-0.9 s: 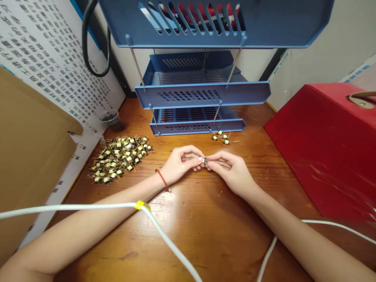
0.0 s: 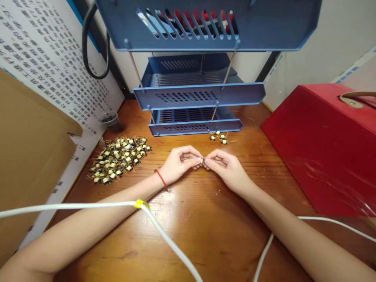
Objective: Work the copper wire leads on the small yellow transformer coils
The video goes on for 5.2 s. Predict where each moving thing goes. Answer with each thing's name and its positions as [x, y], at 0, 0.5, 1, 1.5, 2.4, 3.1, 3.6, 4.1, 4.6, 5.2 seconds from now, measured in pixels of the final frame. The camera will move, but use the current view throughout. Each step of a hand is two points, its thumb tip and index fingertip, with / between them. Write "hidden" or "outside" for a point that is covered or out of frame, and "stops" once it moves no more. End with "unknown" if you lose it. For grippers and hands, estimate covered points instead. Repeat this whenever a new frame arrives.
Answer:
left hand: [206, 161]/[202, 160] [205, 161]/[201, 160] [205, 164]/[203, 162] [204, 161]/[201, 160] [201, 157]/[199, 155] [204, 161]/[204, 147] [210, 170]/[210, 158] [204, 165]/[203, 167] [210, 168]/[204, 168] [206, 167]/[202, 169]
right hand: [204, 161]/[206, 164] [204, 162]/[206, 163] [204, 163]/[206, 165] [203, 161]/[204, 163] [203, 160]/[205, 162] [206, 164]/[204, 159] [205, 164]/[210, 160] [204, 165]/[208, 163] [206, 163]/[206, 164] [206, 162]/[196, 159]

